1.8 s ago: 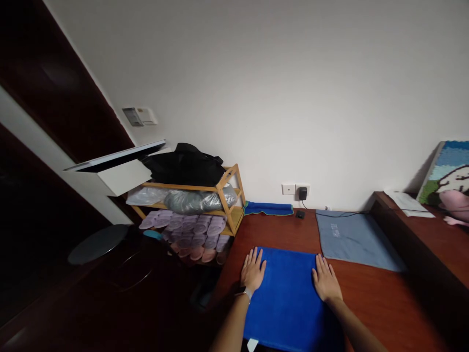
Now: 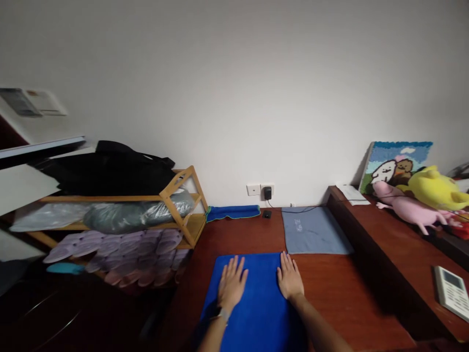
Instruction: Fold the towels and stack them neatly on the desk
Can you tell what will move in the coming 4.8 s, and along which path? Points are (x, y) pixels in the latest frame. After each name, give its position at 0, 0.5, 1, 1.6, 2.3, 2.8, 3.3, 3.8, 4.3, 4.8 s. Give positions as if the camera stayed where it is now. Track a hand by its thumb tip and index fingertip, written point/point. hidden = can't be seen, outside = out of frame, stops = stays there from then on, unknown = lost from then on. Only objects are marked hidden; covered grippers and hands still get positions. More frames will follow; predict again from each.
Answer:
left hand: (246, 273)/(242, 259) (230, 274)/(226, 261) (261, 273)/(260, 258) (228, 276)/(224, 263) (281, 279)/(279, 264) (222, 300)/(218, 282) (250, 296)/(246, 277) (224, 320)/(221, 299) (249, 315)/(245, 292) (225, 315)/(222, 294)
right hand: (278, 269)/(281, 256) (279, 272)/(283, 259) (279, 272)/(283, 258) (279, 273)/(284, 259) (280, 277)/(281, 261) (279, 275)/(284, 261) (283, 314)/(287, 292) (282, 310)/(285, 289) (281, 329)/(284, 303) (280, 327)/(283, 302)

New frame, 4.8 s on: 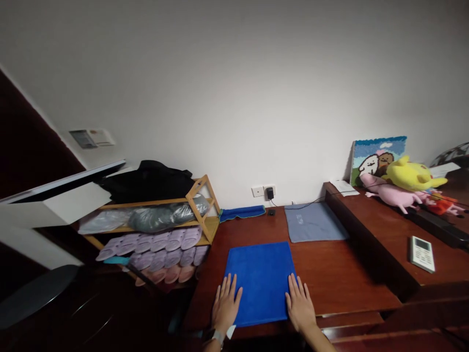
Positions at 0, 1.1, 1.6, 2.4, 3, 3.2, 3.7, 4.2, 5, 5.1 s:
left hand: (241, 290)/(237, 275) (243, 270)/(238, 258) (247, 262)/(241, 254) (238, 256)/(234, 247) (233, 269)/(229, 259) (234, 270)/(230, 259) (275, 259)/(274, 248) (236, 269)/(231, 257) (260, 264)/(257, 253) (244, 266)/(239, 255)
right hand: (286, 295)/(288, 279) (282, 270)/(285, 257) (278, 253)/(281, 243) (278, 253)/(281, 243) (280, 254)/(283, 244) (280, 255)/(283, 245) (281, 261)/(283, 250) (281, 260)/(284, 249) (282, 266)/(285, 254) (282, 266)/(285, 254)

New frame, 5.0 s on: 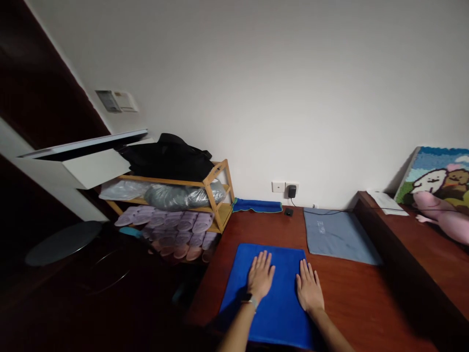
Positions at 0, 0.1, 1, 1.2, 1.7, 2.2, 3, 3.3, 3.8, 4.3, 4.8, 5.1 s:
gray-blue towel: (339, 235) (339, 235) (339, 235) (339, 235) (339, 235) (339, 235) (339, 235) (339, 235) (337, 231) (345, 262) (359, 306) (359, 306)
left hand: (273, 266)/(271, 252) (255, 264)/(250, 250) (288, 260)/(287, 247) (251, 256)/(247, 244) (253, 258)/(249, 244) (248, 283)/(244, 267) (279, 293)/(278, 274) (241, 285)/(238, 267) (236, 283)/(234, 266) (237, 283)/(235, 267) (228, 317)/(233, 297) (211, 332)/(225, 318)
right hand: (298, 275)/(301, 262) (297, 275)/(302, 262) (297, 260)/(300, 249) (297, 260)/(300, 248) (296, 278)/(300, 264) (297, 276)/(301, 262) (296, 310)/(297, 291) (291, 306)/(294, 288) (317, 247)/(318, 237) (318, 290)/(318, 273) (306, 343)/(303, 317) (302, 349)/(287, 331)

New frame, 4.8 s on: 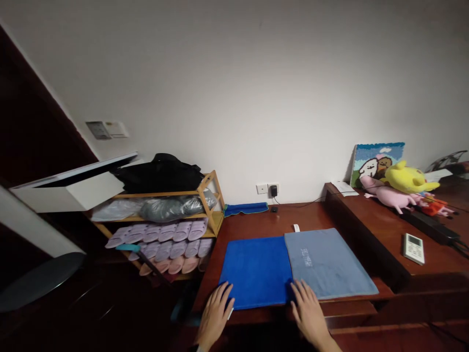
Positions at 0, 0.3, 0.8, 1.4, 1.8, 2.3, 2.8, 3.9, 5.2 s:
royal blue towel: (257, 271) (257, 271) (251, 309) (337, 262) (329, 257) (330, 257) (338, 255) (327, 258) (316, 220)
left hand: (230, 298)/(232, 282) (216, 313)/(227, 301) (198, 302)/(201, 289) (291, 227)/(290, 225) (303, 269)/(300, 266) (308, 270)/(303, 278) (300, 226)/(296, 231) (305, 284)/(298, 278) unknown
right hand: (293, 302)/(290, 283) (291, 307)/(279, 297) (319, 284)/(308, 274) (358, 219)/(352, 212) (347, 265)/(344, 260) (371, 270)/(372, 271) (386, 230)/(380, 228) (369, 275)/(365, 273) (275, 215)/(274, 210)

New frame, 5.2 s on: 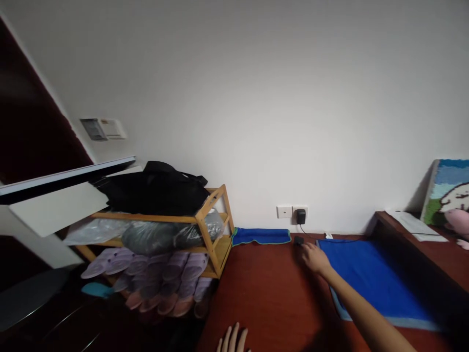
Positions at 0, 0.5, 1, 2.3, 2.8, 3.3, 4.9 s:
blue towel with green trim: (262, 236) (264, 258) hidden outside outside outside outside
right hand: (307, 254)/(303, 245) (272, 291)/(273, 275) unknown

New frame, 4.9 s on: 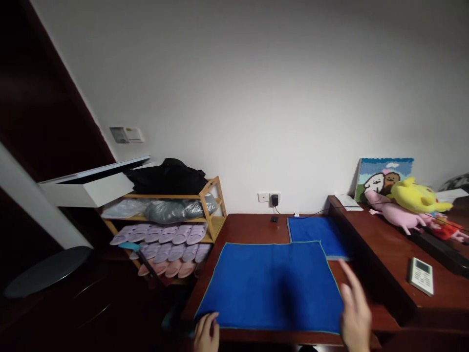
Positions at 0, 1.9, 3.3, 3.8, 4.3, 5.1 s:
blue towel with green trim: (271, 286) (274, 265) (244, 282) (241, 281) (211, 298) (263, 322)

